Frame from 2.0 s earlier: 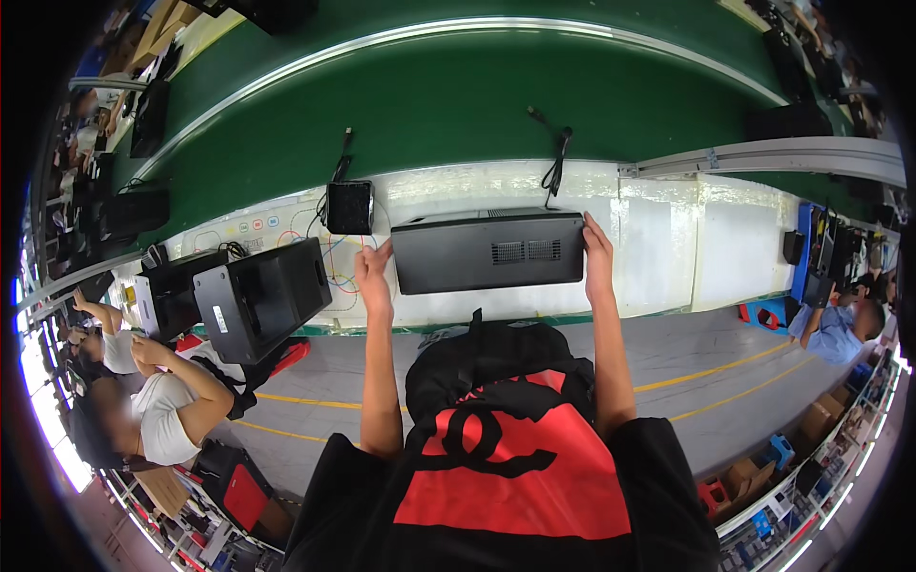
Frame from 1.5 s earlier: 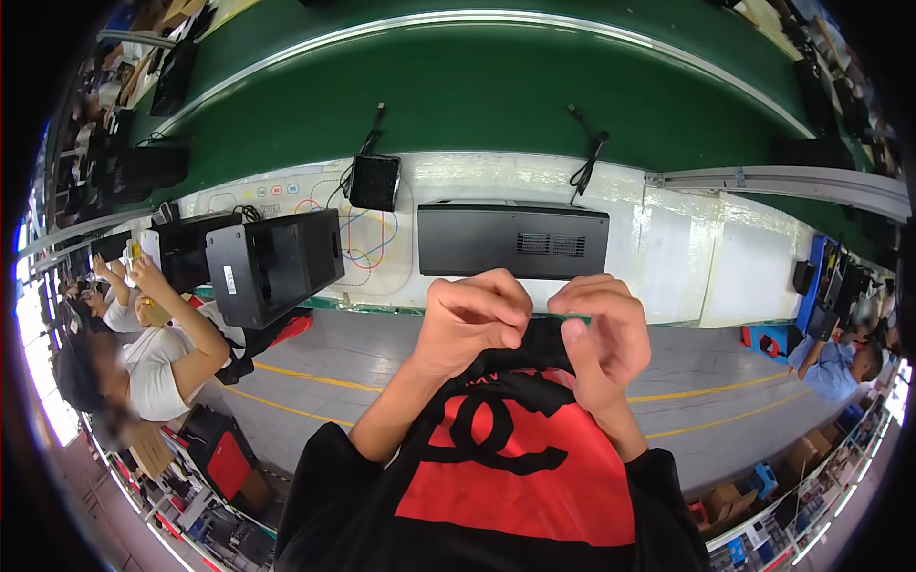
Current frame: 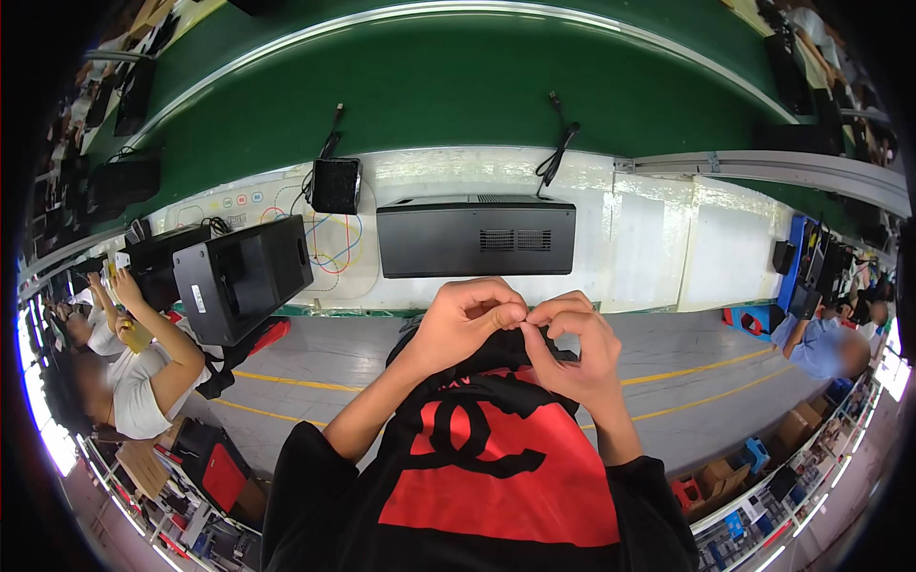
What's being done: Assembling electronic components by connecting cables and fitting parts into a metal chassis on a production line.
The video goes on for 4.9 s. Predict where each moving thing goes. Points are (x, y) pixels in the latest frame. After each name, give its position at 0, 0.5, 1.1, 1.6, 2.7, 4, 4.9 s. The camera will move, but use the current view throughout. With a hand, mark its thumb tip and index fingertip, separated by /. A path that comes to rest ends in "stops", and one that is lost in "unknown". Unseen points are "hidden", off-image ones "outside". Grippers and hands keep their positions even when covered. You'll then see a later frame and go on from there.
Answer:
left hand: (520, 311)/(521, 312) (523, 289)/(527, 295) (485, 254)/(483, 252) (482, 257)/(484, 256) (337, 174)/(336, 170) (395, 373)/(398, 313) (419, 243)/(435, 252)
right hand: (531, 324)/(558, 330) (539, 302)/(562, 307) (573, 216)/(583, 217) (577, 211)/(580, 196) (584, 215)/(582, 199) (416, 356)/(406, 361) (491, 211)/(494, 206)

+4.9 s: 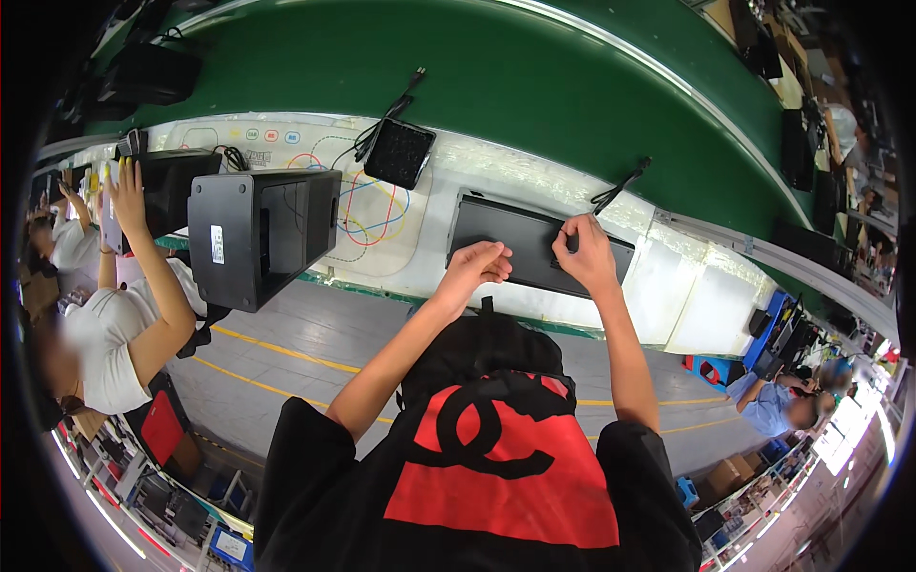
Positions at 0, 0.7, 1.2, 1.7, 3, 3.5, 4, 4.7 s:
black appliance chassis with power cord: (535, 247) (535, 247) (535, 247) (530, 238) (663, 106) (721, 142) stops
black appliance chassis with power cord: (263, 236) (263, 236) (263, 236) (263, 236) (253, 224) (192, 154) (480, 147) (524, 254)
left hand: (499, 245)/(509, 257) (472, 247)/(487, 251) (438, 241)/(433, 226) (455, 256)/(445, 232) (214, 256)/(221, 223) (148, 207)/(159, 164) (483, 196)/(580, 198) (426, 242)/(432, 236)
right hand: (567, 233)/(575, 230) (564, 226)/(562, 212) (557, 226)/(565, 215) (615, 216)/(593, 223) (710, 112)/(703, 107) (562, 174)/(541, 173) (574, 237)/(555, 234) (636, 308)/(627, 295)

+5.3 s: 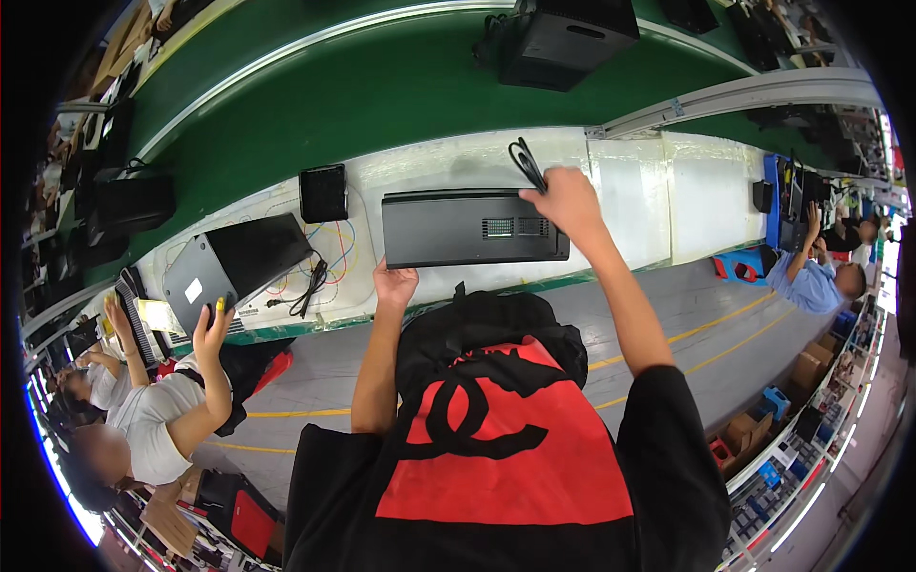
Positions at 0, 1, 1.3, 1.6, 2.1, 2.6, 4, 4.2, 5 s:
black appliance chassis with power cord: (475, 227) (459, 182) (458, 175) stops
small black rubber plugs: hidden hidden hidden hidden hidden hidden (430, 257) (467, 254) (484, 243)
left hand: (388, 255)/(391, 250) (374, 197)/(373, 197) (345, 190)/(343, 189) (337, 189)/(320, 186) (331, 192)/(328, 186) (324, 193)/(324, 188) (437, 274)/(432, 249) (470, 272)/(468, 247) (487, 257)/(488, 237)
right hand: (526, 188)/(553, 186) (557, 144)/(544, 155) (573, 161)/(552, 162) (588, 219)/(586, 215) (590, 263)/(591, 258) (587, 269)/(589, 264) (452, 276)/(469, 262) (488, 265)/(501, 263) (511, 259)/(534, 255)

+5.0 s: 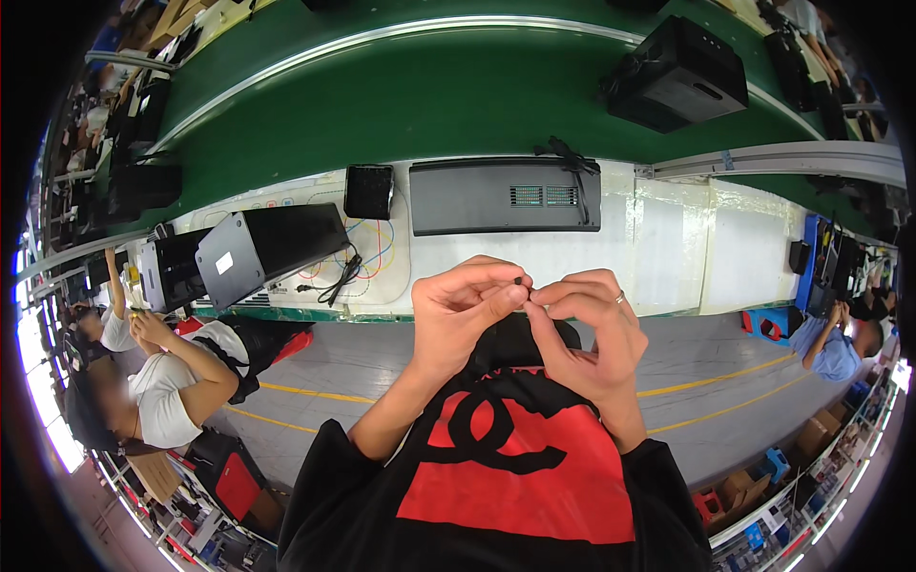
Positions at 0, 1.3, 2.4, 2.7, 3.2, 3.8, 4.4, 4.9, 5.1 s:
left hand: (518, 294)/(523, 275) (516, 278)/(517, 268) (519, 281)/(536, 280) (521, 284)/(538, 287) (532, 293)/(539, 305) (527, 275)/(536, 277) (506, 276)/(515, 279) (500, 272)/(510, 274) (494, 269)/(505, 269)
right hand: (541, 301)/(563, 305) (598, 235)/(597, 234) (596, 246)/(595, 228) (597, 246)/(595, 236) (544, 301)/(563, 302) (584, 242)/(594, 246) (593, 231)/(589, 229) (592, 220)/(580, 216) (584, 210)/(568, 205)

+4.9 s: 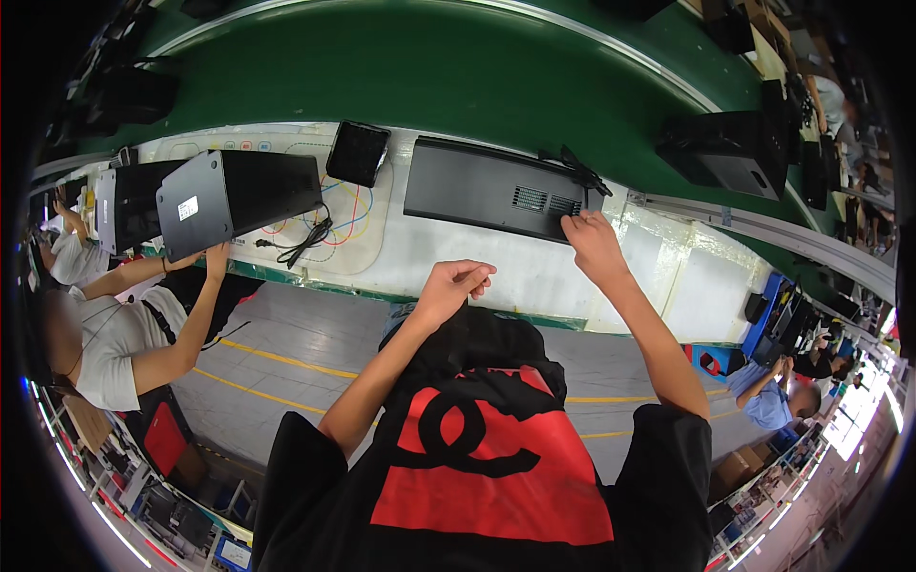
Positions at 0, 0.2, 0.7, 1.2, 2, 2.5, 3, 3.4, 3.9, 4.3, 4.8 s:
left hand: (487, 270)/(494, 273) (483, 267)/(492, 268) (465, 259)/(475, 256) (462, 256)/(473, 253) (470, 255)/(480, 252) (466, 256)/(476, 253) (464, 255)/(474, 252) (459, 256)/(472, 248) (457, 284)/(473, 271) (464, 279)/(471, 268) (466, 271)/(474, 270)
right hand: (584, 237)/(574, 231) (579, 225)/(564, 216) (586, 241)/(575, 231) (585, 245)/(579, 241) (585, 239)/(572, 232) (587, 243)/(579, 239) (586, 243)/(575, 236) (587, 233)/(570, 220) (569, 226)/(562, 214) (480, 297)/(489, 295) (473, 285)/(486, 286)

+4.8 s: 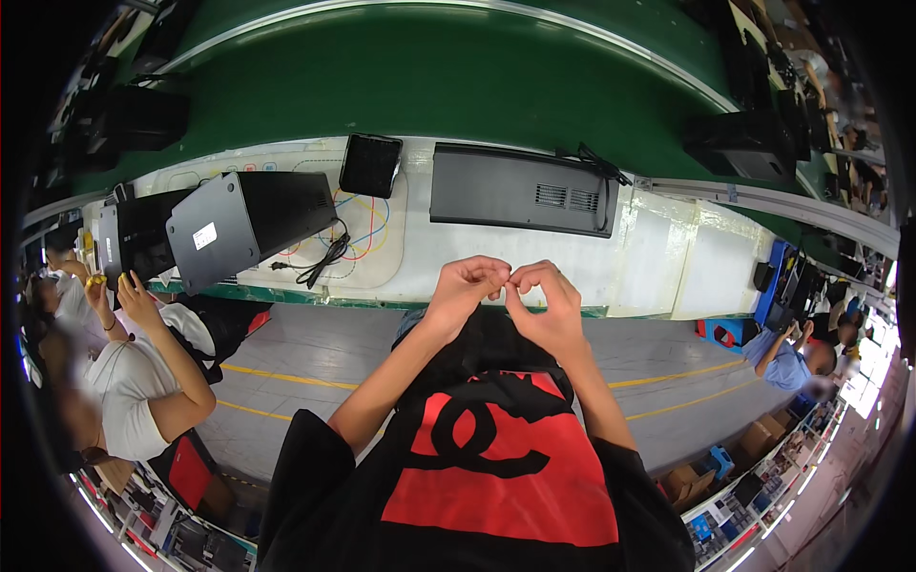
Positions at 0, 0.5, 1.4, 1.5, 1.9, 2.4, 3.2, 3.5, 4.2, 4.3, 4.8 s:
black appliance chassis with power cord: (524, 190) (524, 190) (524, 190) (524, 190) (513, 191) (520, 229) (511, 238) stops
left hand: (504, 272)/(509, 270) (439, 253)/(455, 261) (411, 211)/(420, 206) (416, 202)/(423, 195) (411, 195)/(416, 186) (418, 206)/(412, 202) (376, 162)/(371, 154) (370, 161)/(369, 155) (363, 167)/(360, 163) (362, 168)/(363, 165) (531, 318)/(545, 307)
right hand: (514, 285)/(529, 284) (538, 224)/(541, 221) (536, 216)/(552, 202) (541, 220)/(559, 212) (596, 215)/(581, 206) (609, 222)/(595, 228) (609, 293)/(613, 284) (609, 304)/(613, 297) (615, 302)/(618, 296) (617, 302)/(619, 296) (565, 317)/(592, 303)

